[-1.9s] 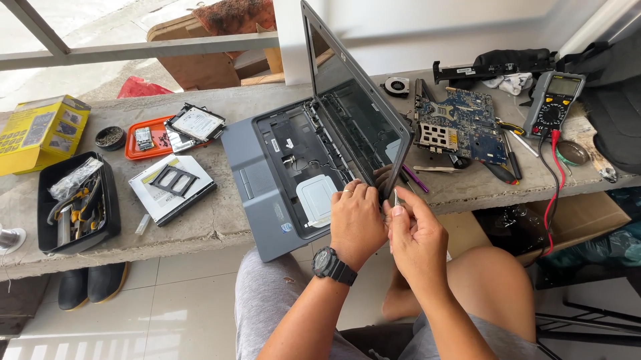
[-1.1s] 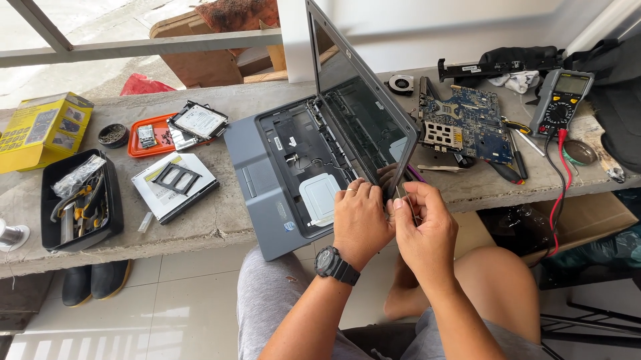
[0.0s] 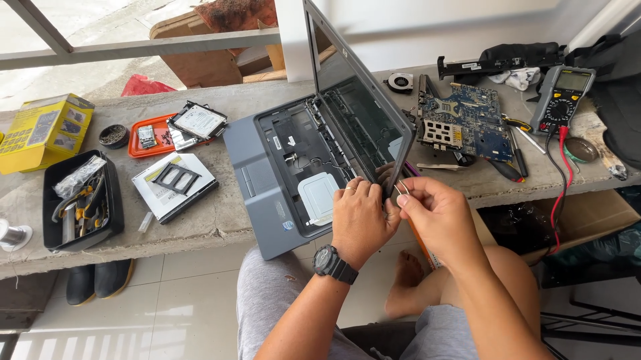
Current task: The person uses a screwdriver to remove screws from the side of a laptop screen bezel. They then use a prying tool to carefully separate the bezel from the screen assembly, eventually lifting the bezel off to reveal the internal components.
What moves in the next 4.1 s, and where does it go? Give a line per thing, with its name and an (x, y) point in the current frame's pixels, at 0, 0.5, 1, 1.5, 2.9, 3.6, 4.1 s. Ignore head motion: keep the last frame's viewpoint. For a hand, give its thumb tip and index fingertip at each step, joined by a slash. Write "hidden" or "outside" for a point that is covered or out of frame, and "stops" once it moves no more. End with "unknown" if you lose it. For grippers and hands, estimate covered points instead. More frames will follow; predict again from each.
metal tweezers: (407, 200) (410, 198) (410, 194) (415, 193) hidden (437, 169) (438, 168)
left hand: (388, 204)/(379, 200) (388, 205)/(383, 193) (390, 193)/(388, 184) (384, 194)/(384, 183) (393, 192)/(389, 181) (387, 197)/(388, 182) (389, 184)/(391, 163)
right hand: (401, 198)/(400, 187) (404, 194)/(407, 190) (407, 195)/(408, 187) (410, 193)/(404, 183) (403, 175)/(402, 117) (415, 149)/(407, 118) (416, 151)/(399, 127)

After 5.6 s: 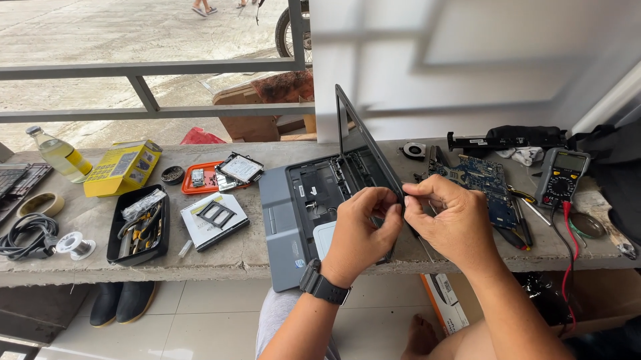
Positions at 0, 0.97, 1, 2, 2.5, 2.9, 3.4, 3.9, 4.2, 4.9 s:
gray laptop with keyboard removed: (337, 195) (335, 191) (335, 191) (336, 197) (330, 186) stops
metal tweezers: hidden hidden hidden (456, 210) (452, 199) (449, 191) (446, 181) (499, 169) (455, 170) (435, 184)
left hand: (396, 207)/(396, 204) (395, 191)/(377, 174) (395, 191)/(379, 175) (422, 213)/(412, 202) (411, 207)/(402, 206) (407, 207)/(398, 204) (410, 205)/(393, 206) stops
right hand: (411, 199)/(407, 192) (404, 205)/(398, 183) (404, 206)/(398, 183) (435, 202)/(434, 189) (436, 200)/(429, 188) (430, 202)/(427, 194) (432, 194)/(426, 167) (483, 172)/(466, 145) (434, 176)/(432, 168) (416, 185)/(413, 176)

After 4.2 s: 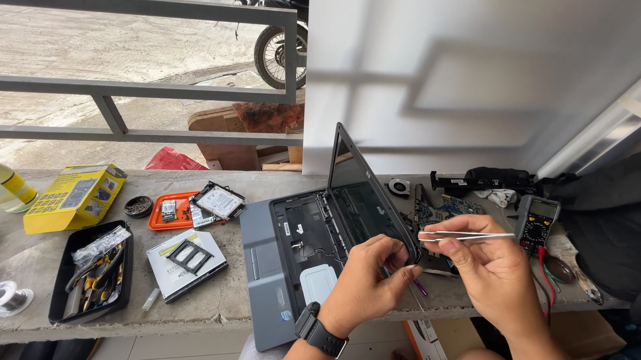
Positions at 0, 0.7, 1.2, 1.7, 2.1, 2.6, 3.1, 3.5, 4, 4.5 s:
gray laptop with keyboard removed: (327, 237) (327, 239) (327, 237) (326, 239) (326, 240) (325, 239) (335, 238) (343, 238) (348, 239) (348, 241)
metal tweezers: (466, 236) (445, 251) (453, 241) (432, 243) (430, 227) (435, 218) (449, 301) (441, 321) (441, 324) (434, 325)
left hand: (417, 269)/(400, 269) (418, 269)/(398, 272) (413, 267)/(398, 269) (411, 268)/(396, 272) (411, 267)/(396, 271) (399, 268)/(387, 273) (404, 271)/(393, 274) (403, 271)/(401, 274) stops
right hand: (444, 241)/(440, 231) (424, 249)/(422, 241) (433, 242)/(435, 240) (410, 236)/(410, 231) (407, 229)/(407, 221) (415, 219)/(415, 218) (436, 302)/(436, 290) (419, 313)/(422, 307) (417, 312)/(422, 308) (411, 303)/(418, 297)

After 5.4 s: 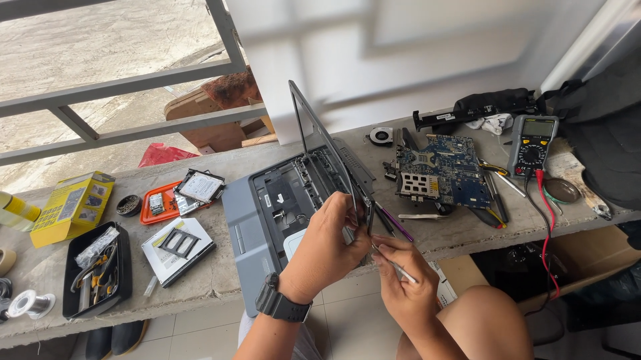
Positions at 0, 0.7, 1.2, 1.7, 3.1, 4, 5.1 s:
metal tweezers: (397, 266) (394, 274) (395, 259) (393, 270) (393, 262) (392, 267) (388, 279)
left hand: (359, 229)/(353, 223) (372, 240)/(358, 232) (366, 242)/(360, 233) (357, 245)/(360, 236) (355, 256)/(354, 251) stops
right hand: (378, 257)/(380, 250) (378, 267)/(379, 260) (379, 260)/(383, 257) (378, 268)/(379, 264) (378, 261)/(378, 258) (381, 264)/(378, 261) (372, 275)/(374, 270)

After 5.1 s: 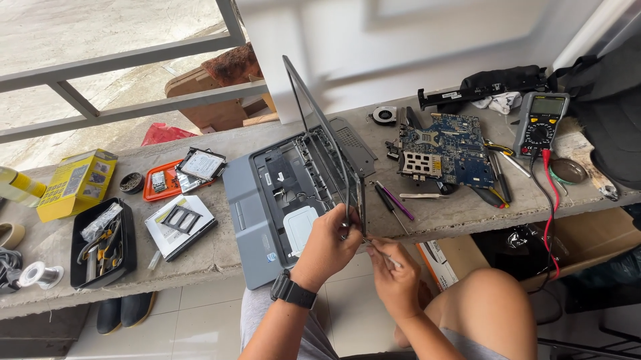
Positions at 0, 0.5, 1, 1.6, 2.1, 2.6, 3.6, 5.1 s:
gray laptop with keyboard removed: (299, 176) (299, 177) (298, 175) (289, 178) (290, 183) (296, 187) (273, 195) (263, 189)
metal tweezers: (386, 256) (384, 261) (422, 244) hidden hidden (326, 104) (379, 213) hidden
left hand: (349, 231)/(353, 230) (351, 228)/(349, 232) (352, 235)/(347, 233) (334, 245)/(324, 221) (249, 268)/(246, 265) (245, 270)/(253, 260) (138, 165)/(157, 163) (242, 271)/(251, 250)
right hand: (369, 252)/(372, 247) (372, 254)/(373, 251) (412, 234)/(400, 236) (353, 177)/(345, 157) (299, 108)/(319, 112) (324, 119)/(337, 135) (338, 214)/(373, 194) (351, 219)/(343, 212)

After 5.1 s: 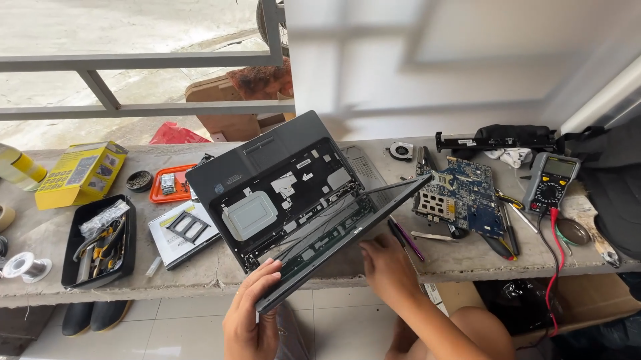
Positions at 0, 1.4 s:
left hand: (272, 299)/(280, 277) (272, 282)/(275, 266)
right hand: (367, 252)/(359, 243) (375, 215)/(386, 202)

